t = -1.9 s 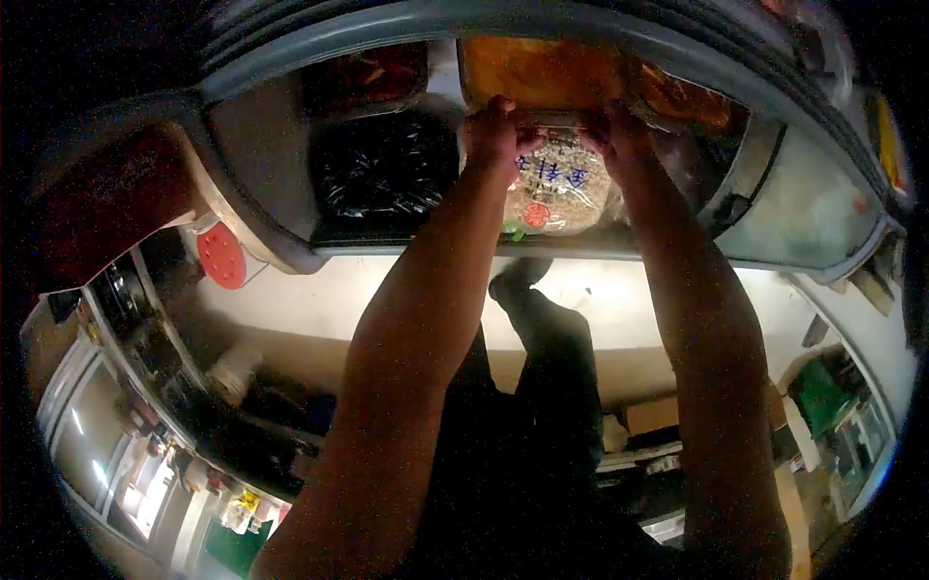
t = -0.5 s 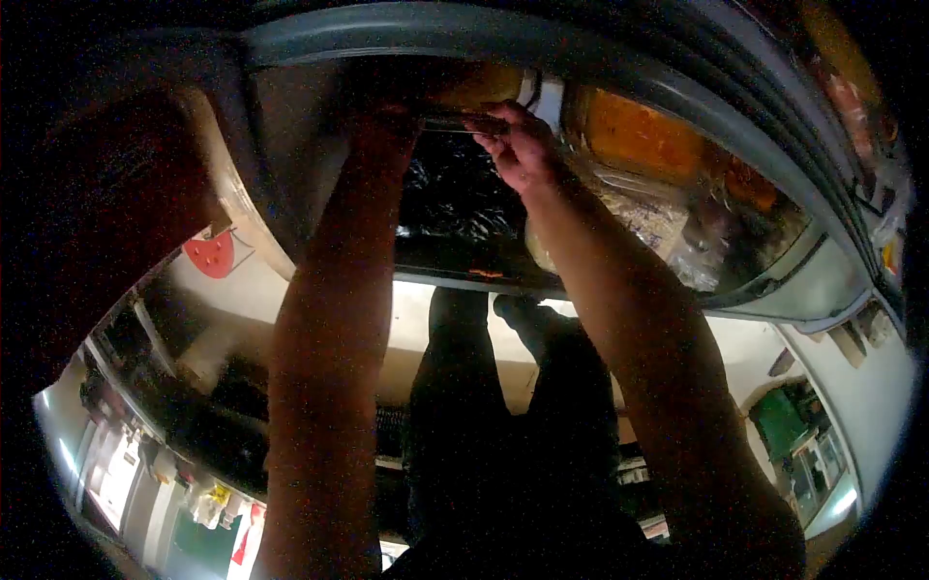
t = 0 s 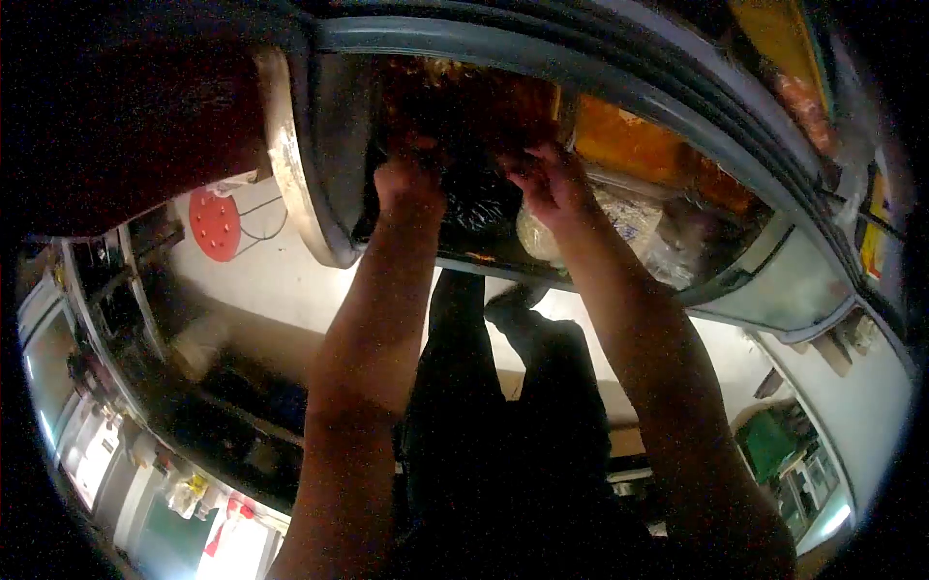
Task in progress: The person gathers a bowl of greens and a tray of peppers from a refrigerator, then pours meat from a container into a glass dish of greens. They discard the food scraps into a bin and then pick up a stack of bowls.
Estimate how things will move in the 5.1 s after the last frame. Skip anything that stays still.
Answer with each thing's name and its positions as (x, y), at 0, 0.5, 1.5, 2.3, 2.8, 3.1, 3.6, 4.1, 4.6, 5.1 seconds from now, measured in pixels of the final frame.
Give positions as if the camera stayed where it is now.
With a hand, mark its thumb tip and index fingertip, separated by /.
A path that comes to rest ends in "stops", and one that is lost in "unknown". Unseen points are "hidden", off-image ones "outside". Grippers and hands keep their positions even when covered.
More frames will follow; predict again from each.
tray of dark red food: (467, 110) (575, 137) (625, 137) (628, 141) (638, 150) stops
teal plastic bowl: hidden (793, 41) (793, 41) (793, 41) (793, 41) (793, 41) (793, 55) (774, 39) (520, 320) (460, 87)
left hand: (414, 134)/(418, 128) (539, 174)/(531, 163) (616, 154)/(604, 143) (612, 151)/(600, 141) (522, 234)/(519, 235) (457, 292)/(457, 294) (774, 48)/(755, 46) (749, 19)/(729, 15) (428, 362)/(438, 347) (452, 75)/(461, 73)
right hand: (535, 143)/(524, 138) (640, 200)/(627, 189) (689, 185)/(671, 179) (687, 190)/(674, 168) (662, 285)/(638, 283) (663, 372)/(635, 373) (652, 430)/(639, 423) (617, 444)/(609, 433) (644, 442)/(644, 429) (651, 438)/(642, 430)

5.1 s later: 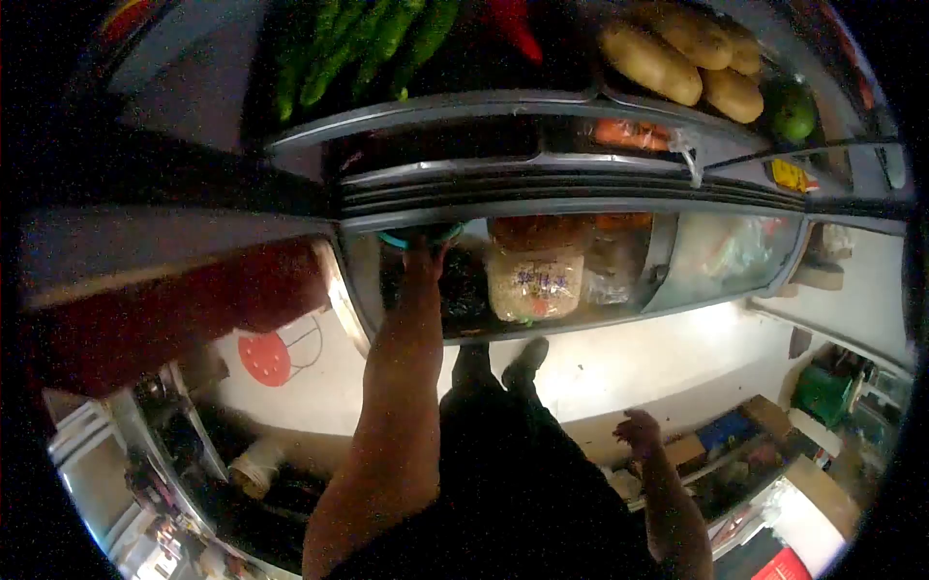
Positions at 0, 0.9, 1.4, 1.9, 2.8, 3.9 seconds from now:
teal plastic bowl: (421, 232) (441, 215) (441, 215) hidden hidden hidden
left hand: (414, 226)/(419, 221) (485, 303)/(484, 296) (674, 391)/(667, 385) (752, 374)/(748, 366) (814, 346)/(812, 340) (864, 319)/(862, 317)
right hand: (634, 416)/(627, 413) (647, 443)/(644, 434) (717, 464)/(713, 462) (749, 463)/(746, 460) (823, 418)/(823, 417) (866, 363)/(865, 362)

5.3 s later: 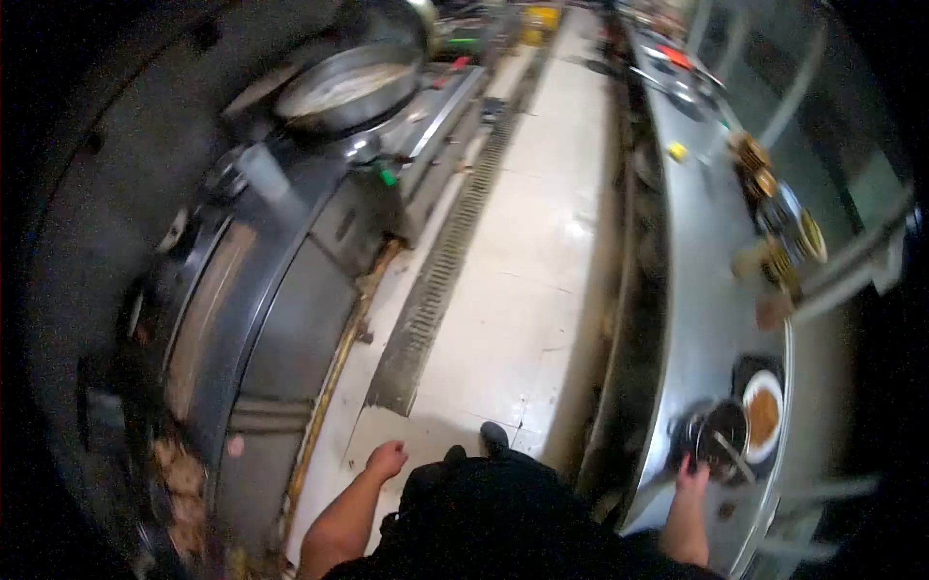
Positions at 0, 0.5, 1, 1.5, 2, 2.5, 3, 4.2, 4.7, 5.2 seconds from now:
metal pot with ladle: (717, 434) (671, 380) (433, 380) (262, 545) outside outside hidden hidden hidden hidden
left hand: (406, 456)/(401, 446) (406, 463)/(402, 456) (394, 572)/(394, 569) outside outside outside outside unknown
right hand: (702, 459)/(699, 451) (678, 415)/(671, 414) (493, 391)/(484, 388) (292, 531)/(291, 527) outside outside unknown

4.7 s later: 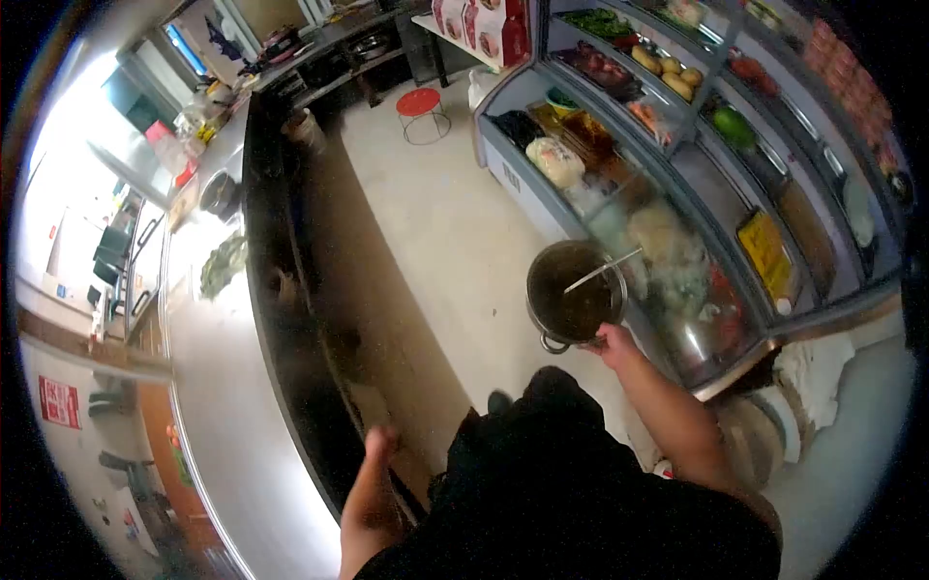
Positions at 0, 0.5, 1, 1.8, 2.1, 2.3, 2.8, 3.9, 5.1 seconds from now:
metal pot with ladle: (576, 291) (529, 127) (525, 95) (536, 115) (539, 123) (533, 108) stops
sliding glass freezer lid: (672, 283) (672, 283) (672, 283) hidden hidden hidden hidden (676, 268) (574, 156)
left hand: (392, 432)/(389, 430) (381, 316)/(384, 321) (360, 127)/(364, 130) (415, 109)/(409, 116) (421, 115)/(416, 123) (420, 114)/(418, 123) (408, 123)/(405, 132) stops
right hand: (602, 328)/(596, 323) (550, 158)/(549, 160) (537, 119)/(538, 121) (557, 133)/(556, 137) (561, 134)/(563, 142) (555, 118)/(556, 127) (548, 127)/(549, 132) (619, 188)/(617, 190) (530, 102)/(531, 104)

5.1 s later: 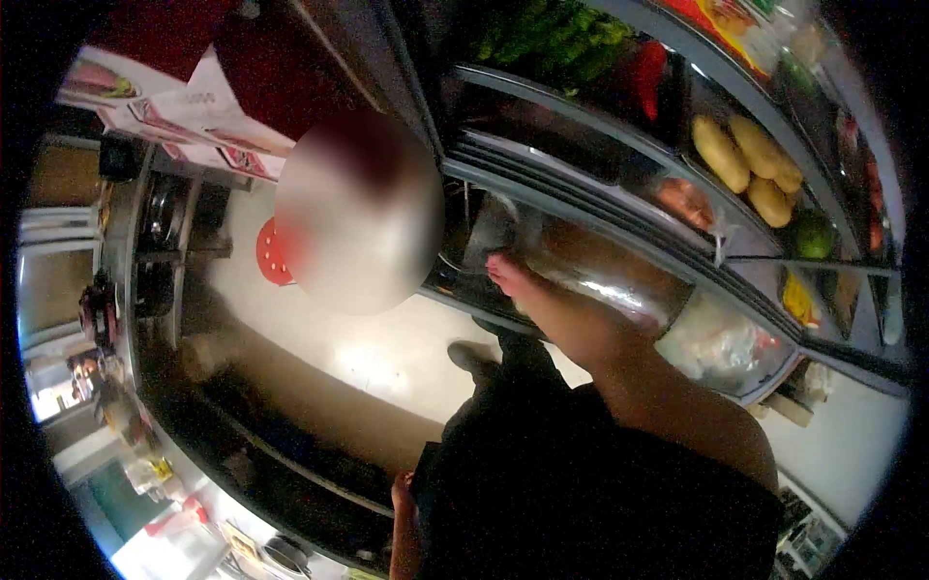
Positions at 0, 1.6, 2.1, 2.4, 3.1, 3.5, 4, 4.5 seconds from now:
left hand: (405, 474)/(411, 468) (454, 453)/(455, 446) (513, 489)/(512, 484) (525, 505)/(523, 500) (521, 527)/(525, 527) (549, 538)/(546, 540) (624, 535)/(620, 532) (660, 528)/(657, 525)
right hand: (489, 261)/(491, 260) (609, 454)/(610, 457) (656, 420)/(656, 422) (654, 429)/(660, 430) (637, 455)/(640, 450) (623, 432)/(623, 425) (578, 400)/(582, 397) (561, 510)/(564, 509)

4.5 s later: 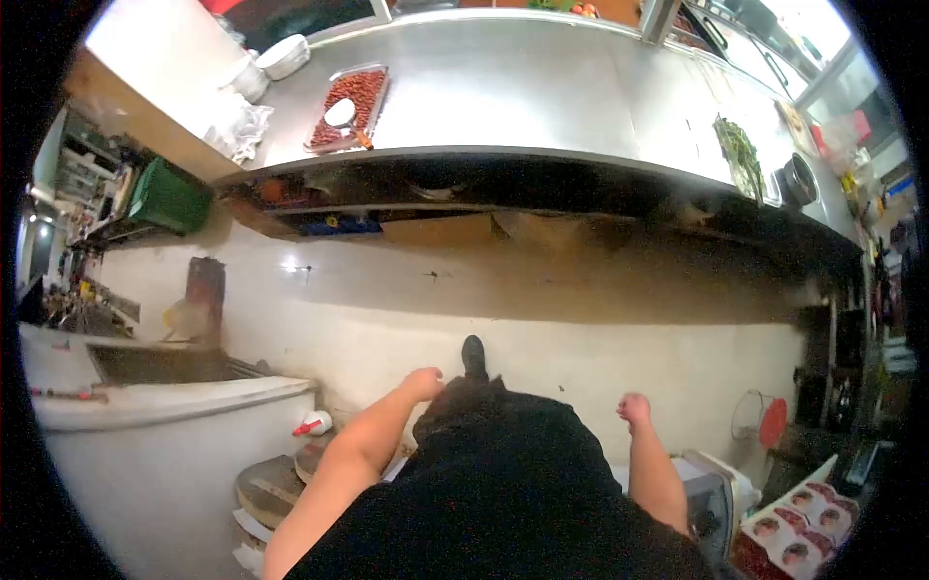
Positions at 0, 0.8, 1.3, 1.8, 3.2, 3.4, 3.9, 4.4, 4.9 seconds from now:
small black rectangular tray: hidden hidden hidden hidden (569, 199) (578, 209) (671, 357) outside outside
left hand: (439, 384)/(436, 376) (393, 363)/(388, 364) (405, 344)/(406, 345) (404, 350)/(403, 353) (396, 369)/(396, 372) (392, 366)/(392, 370) (404, 318)/(403, 317) (551, 346)/(549, 344) (641, 441)/(635, 441)
right hand: (625, 399)/(622, 401) (571, 235)/(567, 236) (557, 191)/(561, 187) (555, 209)/(560, 204) (561, 198)/(578, 181) (573, 220)/(597, 211) (653, 383)/(680, 389) outside outside

